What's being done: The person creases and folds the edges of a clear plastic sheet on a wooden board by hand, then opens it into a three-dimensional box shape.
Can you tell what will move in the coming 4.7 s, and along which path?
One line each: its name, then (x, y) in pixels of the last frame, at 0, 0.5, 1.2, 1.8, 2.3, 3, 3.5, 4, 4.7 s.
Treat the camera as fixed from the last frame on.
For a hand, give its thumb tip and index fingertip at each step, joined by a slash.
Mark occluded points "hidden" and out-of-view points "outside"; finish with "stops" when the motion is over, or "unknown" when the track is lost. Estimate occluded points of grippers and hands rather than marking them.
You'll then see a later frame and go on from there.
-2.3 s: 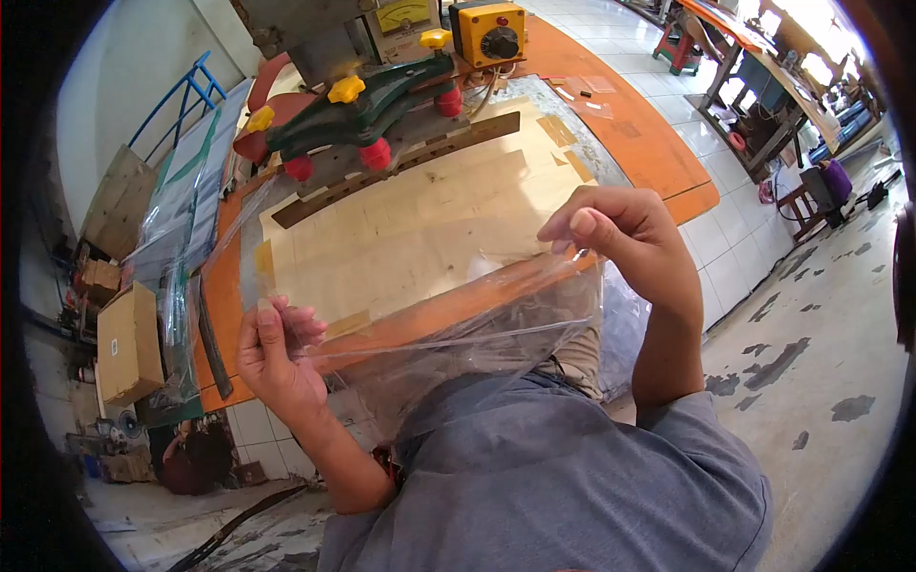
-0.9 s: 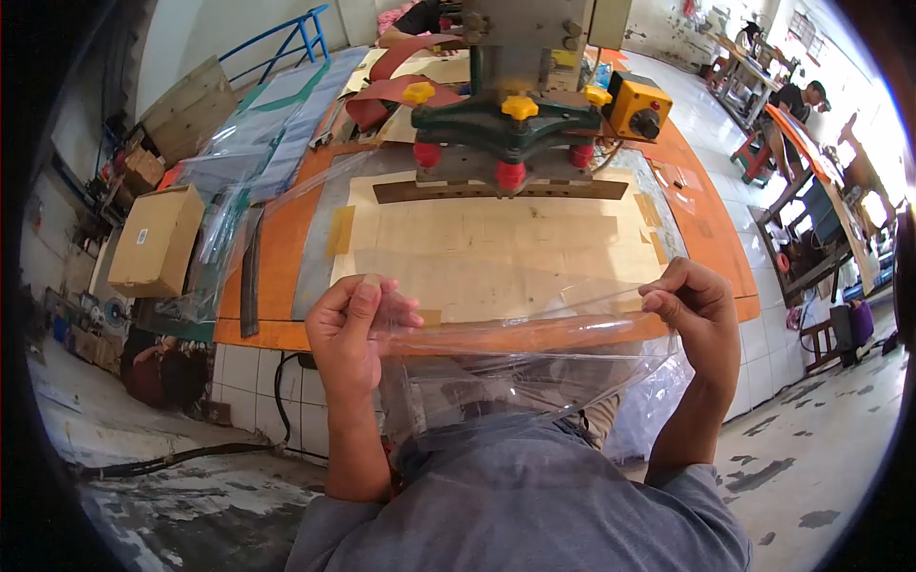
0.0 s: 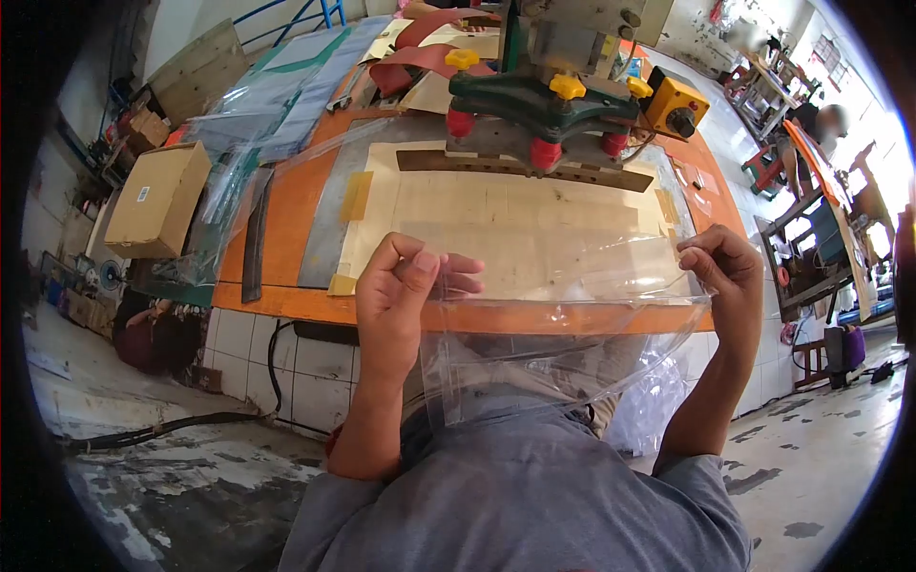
clear plastic sheet: (551, 322) (573, 318) (562, 322) (566, 325) (569, 326) stops
left hand: (426, 244)/(448, 258) (450, 236)/(457, 244) (456, 231)/(463, 239) (472, 248)/(477, 252) (470, 248)/(482, 251) (466, 239)/(483, 247) (472, 240)/(487, 245) (460, 236)/(485, 253) (482, 241)/(473, 200)
right hand: (685, 254)/(687, 253) (689, 262)/(687, 259) (696, 254)/(692, 255) (693, 264)/(688, 261) (697, 268)/(694, 277) stops

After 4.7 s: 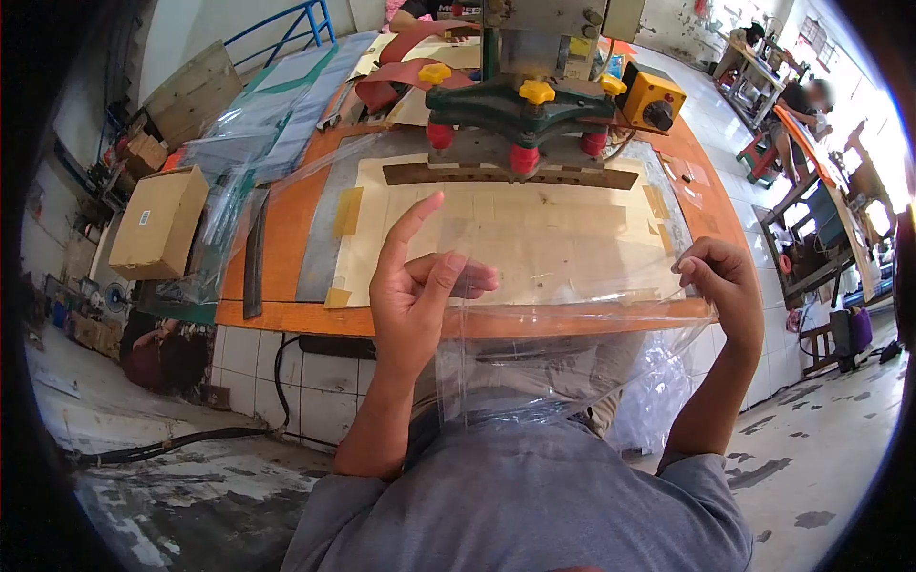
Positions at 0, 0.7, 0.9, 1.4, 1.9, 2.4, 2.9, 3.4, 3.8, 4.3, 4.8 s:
clear plastic sheet: (555, 325) (559, 325) (560, 325) (561, 326) (562, 323) (580, 326) (579, 327) (581, 329) (586, 334) (589, 335) (582, 339)
left hand: (455, 248)/(447, 210) (460, 255)/(449, 232) (457, 258)/(453, 248) (458, 254)/(451, 244) (459, 261)/(455, 239) (521, 264)/(510, 225) (535, 269)/(514, 212) (534, 264)/(515, 209) (540, 267)/(523, 211) (541, 268)/(519, 215) (534, 272)/(529, 238)
right hand: (684, 263)/(681, 270) (684, 261)/(680, 269) (685, 260)/(680, 269) (686, 259)/(681, 268) (687, 260)/(683, 268) (636, 239)/(633, 213) (597, 242)/(613, 230) (595, 255)/(608, 242) (589, 258)/(602, 247) (587, 252)/(599, 244) (588, 251)/(592, 252)

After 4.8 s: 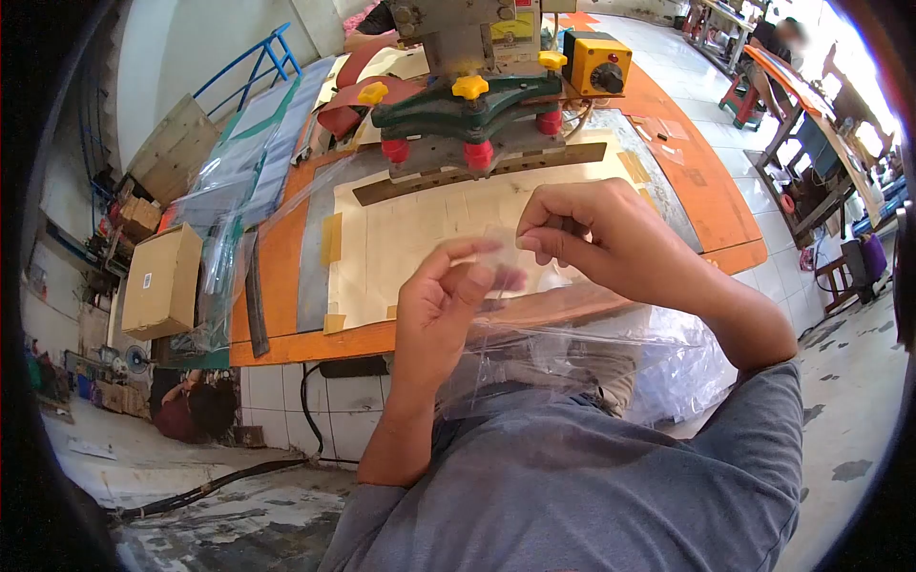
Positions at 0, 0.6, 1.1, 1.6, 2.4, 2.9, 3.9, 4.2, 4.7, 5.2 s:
clear plastic sheet: (551, 326) (555, 328) (558, 327) (549, 331) (518, 322) (522, 320) (520, 319) stops
left hand: (489, 267)/(483, 234) (492, 272)/(501, 267) (490, 270)/(505, 272) (475, 268)/(494, 273) (332, 270)/(351, 264) stops
right hand: (537, 237)/(545, 237) (526, 232)/(539, 240) (529, 233)/(543, 241) (531, 255)/(543, 252) (637, 255)/(632, 252) (644, 229)/(643, 234) (639, 228)/(642, 232) (634, 240)/(637, 243) (629, 249)/(651, 245) (628, 238)/(635, 232)

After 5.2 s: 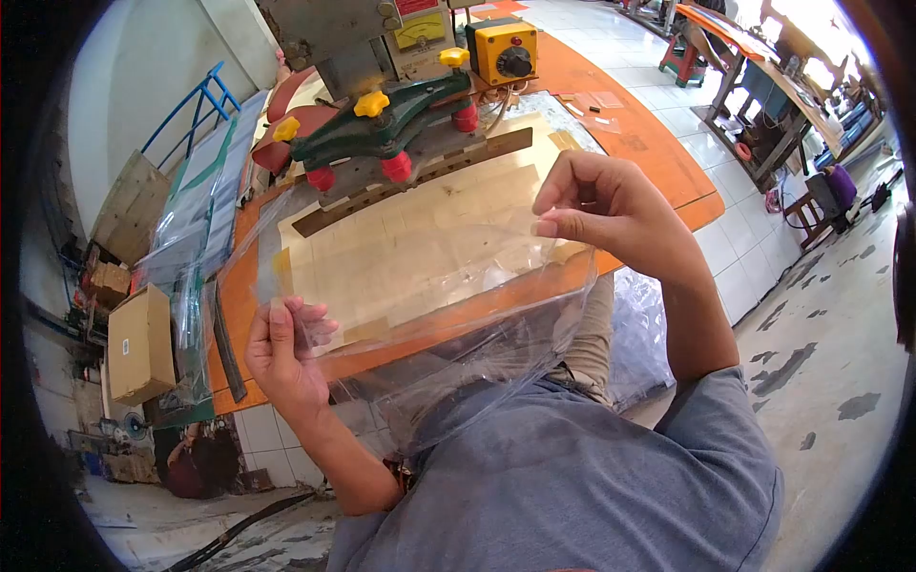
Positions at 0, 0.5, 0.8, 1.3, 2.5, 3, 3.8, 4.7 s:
clear plastic sheet: (441, 326) (446, 329) (447, 331) (448, 328) (472, 300) (466, 281) stops
left hand: (272, 308)/(291, 301) (280, 306)/(298, 298) (278, 304)/(300, 297) (278, 307)/(299, 302) (378, 265)/(361, 275) (378, 264)/(363, 273) (377, 267)/(362, 276) (356, 265)/(351, 278)
right hand: (542, 225)/(551, 216) (532, 225)/(541, 223) (541, 221)/(550, 223) (554, 221)/(566, 221) (519, 191)/(520, 188) (512, 178)/(506, 178) (520, 229)/(528, 215) (528, 226)/(531, 208)

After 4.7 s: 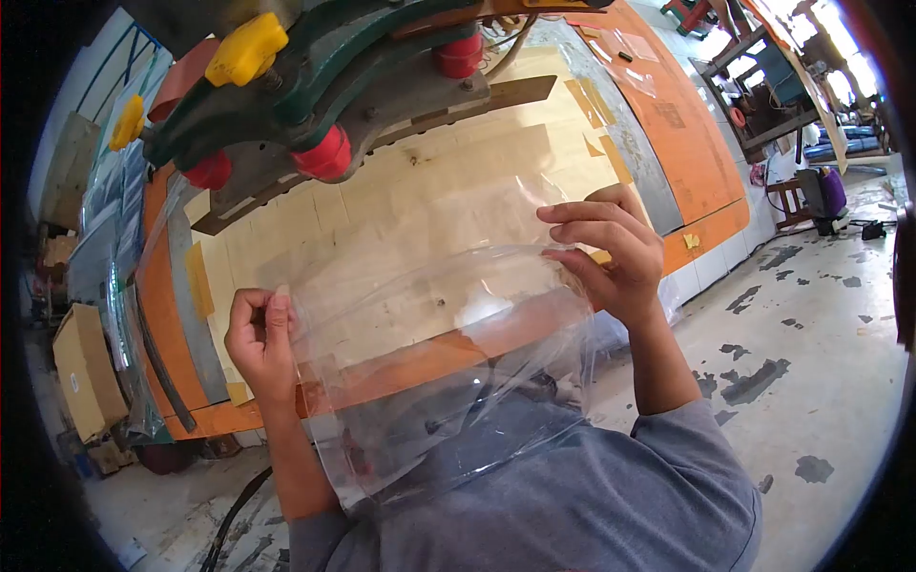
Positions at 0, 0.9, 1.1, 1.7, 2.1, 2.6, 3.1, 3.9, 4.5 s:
clear plastic sheet: (441, 350) (435, 409) (441, 461) (445, 485) (442, 479) (437, 464) (446, 473) (443, 466) (430, 467)
left hand: (281, 294)/(279, 310) (247, 340)/(270, 332) (208, 374)/(231, 355) (210, 460)/(220, 431) (217, 458)/(224, 430) (236, 444)/(233, 417) (236, 443)/(232, 415) (239, 432)/(242, 409) (262, 438)/(265, 407)
right hand: (546, 257)/(559, 235) (582, 313)/(609, 273) (702, 355)/(665, 257) (616, 372)/(587, 345) (594, 398)/(582, 365) (583, 380)/(587, 353) (640, 371)/(596, 362) (636, 365)/(604, 350) (651, 306)/(627, 308)

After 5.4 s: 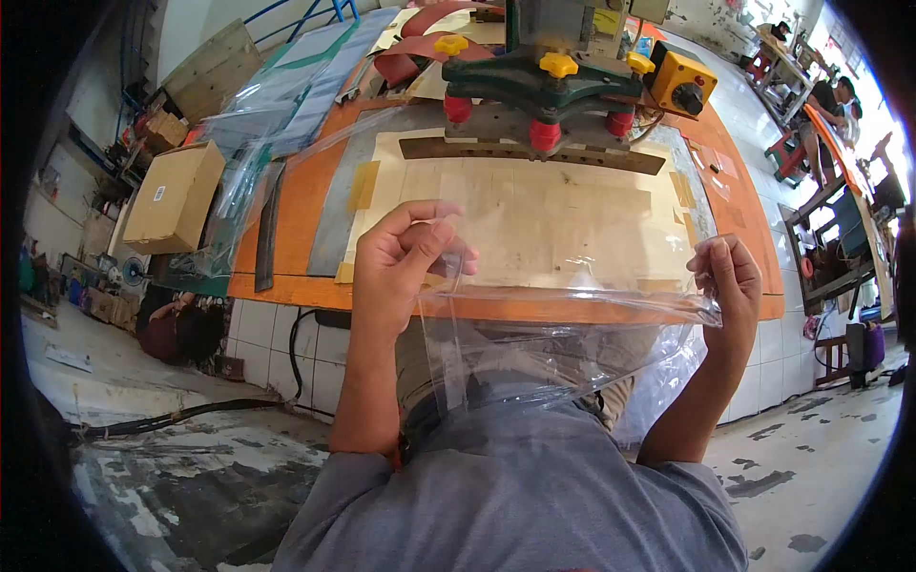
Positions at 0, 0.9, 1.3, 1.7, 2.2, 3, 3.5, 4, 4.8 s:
clear plastic sheet: (555, 312) (531, 320) (531, 298) (528, 299) (527, 314) (533, 303) (537, 311) (553, 309) (550, 308)
right hand: (721, 241)/(702, 251) (692, 252)/(688, 263) (676, 227)/(669, 235) (681, 234)/(676, 241) (690, 246)/(685, 262) (681, 250)/(682, 264) (681, 251)/(678, 260) (690, 251)/(686, 260) (690, 258)/(687, 267)

